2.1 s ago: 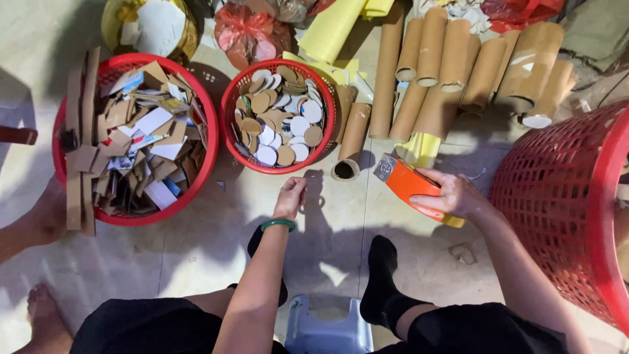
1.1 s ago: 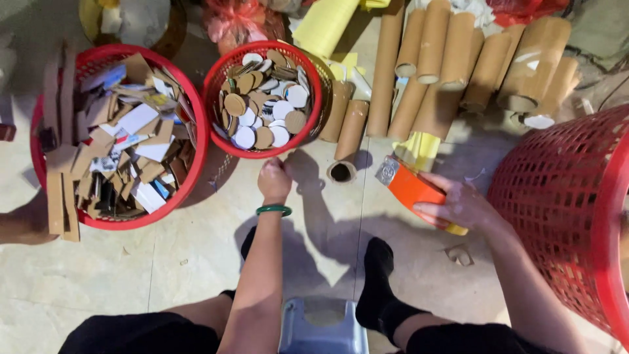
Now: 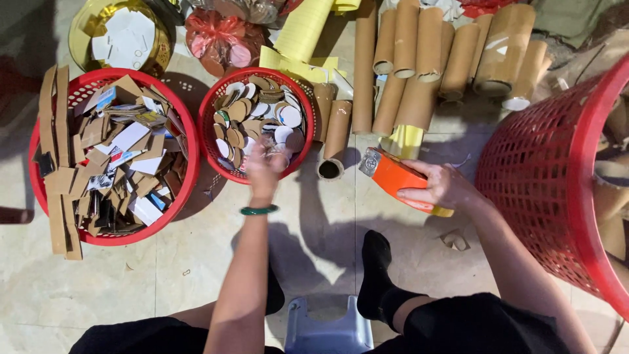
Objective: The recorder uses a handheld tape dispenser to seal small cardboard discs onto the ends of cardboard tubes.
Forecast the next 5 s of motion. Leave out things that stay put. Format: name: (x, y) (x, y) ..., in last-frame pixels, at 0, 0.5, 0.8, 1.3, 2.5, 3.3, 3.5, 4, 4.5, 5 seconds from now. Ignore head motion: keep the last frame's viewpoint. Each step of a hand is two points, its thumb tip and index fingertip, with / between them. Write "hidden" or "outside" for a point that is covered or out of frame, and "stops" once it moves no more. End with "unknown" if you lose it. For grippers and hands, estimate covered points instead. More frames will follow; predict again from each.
orange tape dispenser: (401, 180) (401, 182) (397, 181) (385, 189) (377, 182) (391, 169) (388, 178) (388, 184) (381, 186) (383, 189)
white cardboard disc: (276, 157) (334, 169) (330, 169) (330, 165) (330, 165) (328, 165) (331, 167) (331, 167) (331, 167) (342, 164)
left hand: (289, 151)/(272, 137) (343, 183)/(324, 141) (346, 176)/(320, 142) (332, 167)/(341, 164) (311, 164)/(309, 166) (327, 179)/(332, 148) (332, 160)/(315, 124) (311, 156)/(313, 158) (318, 166)/(318, 169) (350, 161)/(340, 150)
right hand: (399, 196)/(403, 162) (400, 198)/(405, 163) (409, 200)/(404, 162) (404, 210)/(387, 169) (369, 199)/(373, 164) (382, 196)/(382, 155) (403, 197)/(388, 159) (404, 201)/(386, 166) (376, 201)/(380, 167) (379, 200)/(381, 171)

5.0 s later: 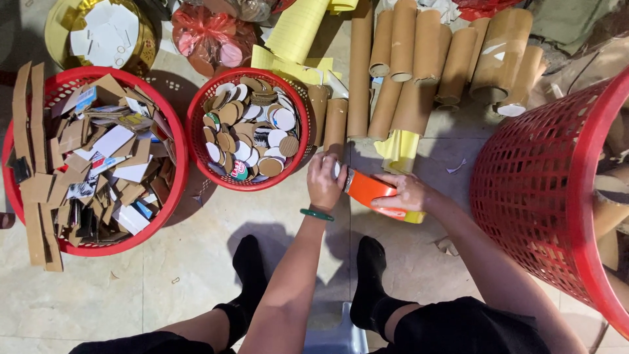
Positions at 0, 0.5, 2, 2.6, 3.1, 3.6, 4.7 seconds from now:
orange tape dispenser: (378, 195) (386, 188) (403, 179) (404, 183) (401, 180) (408, 183) (416, 192)
short cardboard tube: (334, 172) (335, 159) hidden (338, 87) stops
white cardboard disc: (336, 170) (336, 155) hidden hidden hidden hidden hidden
medium cardboard tube: (428, 47) (428, 47) (332, 84) (334, 175) (342, 199) (342, 199) (352, 202)
brown cardboard disc: hidden hidden hidden hidden hidden (300, 161) (356, 198)
left hand: (345, 166)/(335, 156) (348, 157)/(324, 143) (347, 91)/(316, 69) (353, 188)/(318, 154) (271, 150)/(257, 143) (292, 166)/(286, 165) (386, 235)/(362, 172)
right hand: (374, 207)/(376, 176) (377, 207)/(382, 170) (397, 195)/(405, 162) (395, 197)/(402, 161) (396, 198)/(404, 161) (406, 198)/(412, 160) (412, 211)/(415, 170)

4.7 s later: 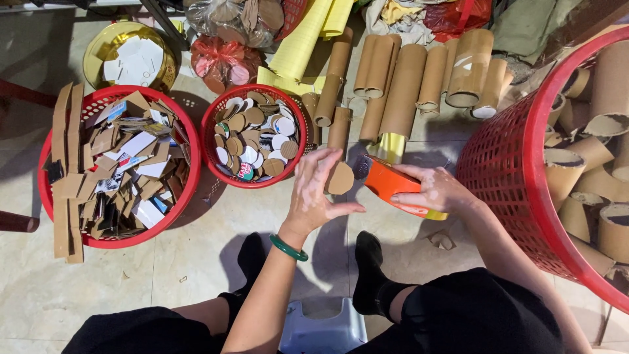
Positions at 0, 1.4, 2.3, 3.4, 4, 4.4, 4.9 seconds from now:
orange tape dispenser: (398, 186) (434, 180) (412, 181) (377, 193) (435, 182) (393, 187) (402, 164)
medium cardboard tube: (337, 183) (332, 174) (319, 174) hidden (321, 175) (321, 175) (321, 164)
brown cardboard disc: (339, 178) (337, 167) (320, 168) hidden (320, 167) (320, 167) (321, 159)
left hand: (365, 207)/(340, 150) (294, 161)/(296, 160) (332, 188)/(318, 143) (314, 160)/(321, 157) (255, 154)/(255, 156) (306, 160)/(299, 142) (334, 151)/(314, 136)
right hand: (395, 200)/(397, 168) (444, 198)/(429, 160) (434, 200)/(421, 194) (403, 224)/(378, 159) (460, 203)/(424, 152) (391, 204)/(382, 161) (382, 211)/(376, 158)

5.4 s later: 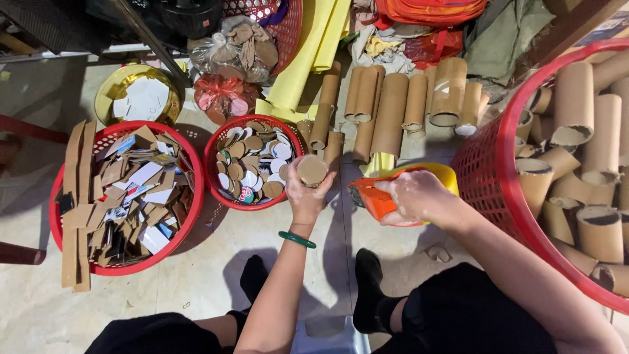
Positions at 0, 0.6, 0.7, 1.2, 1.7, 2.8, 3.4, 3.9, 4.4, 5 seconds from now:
orange tape dispenser: (393, 195) (393, 190) (392, 189) (381, 164) (392, 158) (391, 153) (390, 152) (361, 179) (347, 191) (352, 193)
short cardboard tube: (321, 126) (321, 126) (321, 126) (321, 126) (321, 126) (321, 126) (325, 133) (307, 192) (303, 200) (303, 200)
medium cardboard tube: (312, 173) (310, 133) (317, 106) (346, 73) (336, 91) (353, 213) stops
brown cardboard disc: (312, 169) (298, 139) (314, 120) (345, 84) (330, 98) hidden hidden hidden hidden hidden
long cardboard tube: (329, 90) (329, 90) (329, 90) hidden hidden (316, 116) (314, 122) stops
left hand: (333, 173)/(302, 157) (325, 147)/(291, 117) (330, 130)/(304, 101) (351, 92)/(344, 64) (339, 111)/(327, 81) (331, 183)/(330, 166) (332, 147)/(313, 132) (316, 205)/(295, 183) (271, 192)/(267, 186) (295, 193)/(291, 192)
right hand: (384, 226)/(380, 182) (382, 224)/(376, 182) (382, 219)/(377, 179) (371, 200)/(373, 155) (381, 187)/(387, 147) (379, 180)/(387, 144) (379, 179)/(386, 141) (363, 198)/(362, 163) (353, 210)/(349, 177) (357, 210)/(351, 179)

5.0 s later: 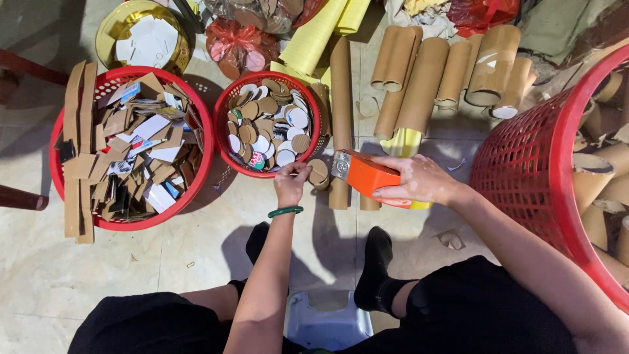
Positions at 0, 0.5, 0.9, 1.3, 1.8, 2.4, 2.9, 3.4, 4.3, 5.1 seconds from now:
orange tape dispenser: (374, 178) (374, 179) (359, 178) (400, 175) (370, 187) (374, 172) (353, 173) (358, 173) (370, 185) (374, 177)
left hand: (309, 168)/(304, 166) (313, 171)/(303, 169) (314, 159)/(321, 157) (289, 166)/(291, 171) (306, 178)/(306, 172) (320, 187)/(317, 155) (311, 157)/(318, 156) (311, 154)/(325, 153) (308, 171)/(302, 170) (329, 173)/(326, 163)
right hand: (379, 198)/(374, 161) (378, 198)/(374, 161) (374, 196)/(360, 161) (401, 189)/(392, 159) (358, 203)/(360, 172) (373, 194)/(369, 157) (364, 188)/(352, 154) (372, 187)/(358, 157) (365, 204)/(363, 171) (366, 215)/(357, 177)

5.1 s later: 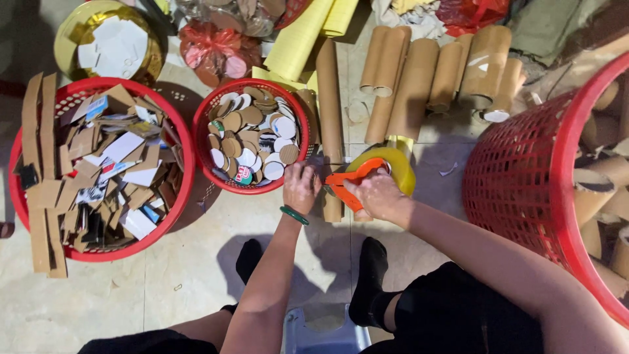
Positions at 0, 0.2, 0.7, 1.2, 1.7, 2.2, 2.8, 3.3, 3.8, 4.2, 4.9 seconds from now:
orange tape dispenser: (364, 181) (371, 190) (393, 200) (396, 202) (400, 191) (387, 171) (377, 163) (377, 166) (382, 162) (386, 168) (383, 175)
short cardboard tube: (309, 177) (307, 168) (342, 120) (318, 100) stops
slim cardboard tube: (380, 111) (380, 111) (380, 111) (380, 111) (351, 94) (312, 189) (308, 174) (308, 174) (308, 174) (308, 174) (307, 179)
white cardboard disc: hidden hidden hidden hidden hidden hidden hidden hidden (237, 139) (297, 166) (306, 172)
left hand: (316, 177)/(313, 167) (318, 172)/(313, 157) (335, 120)/(318, 112) (355, 154)/(367, 136) (356, 107)/(334, 77) (328, 201)/(297, 173) (294, 181)/(276, 144) (281, 162)/(270, 154) (230, 143)/(225, 137) (285, 164)/(284, 153) (316, 199)/(295, 151)
right hand: (356, 221)/(346, 181) (359, 225)/(357, 182) (379, 230)/(380, 189) (387, 231)/(382, 194) (389, 217)/(393, 176) (383, 192)/(394, 147) (390, 184)/(386, 151) (391, 190)/(390, 150) (401, 191)/(395, 142) (405, 198)/(398, 144) (408, 207)/(394, 152)

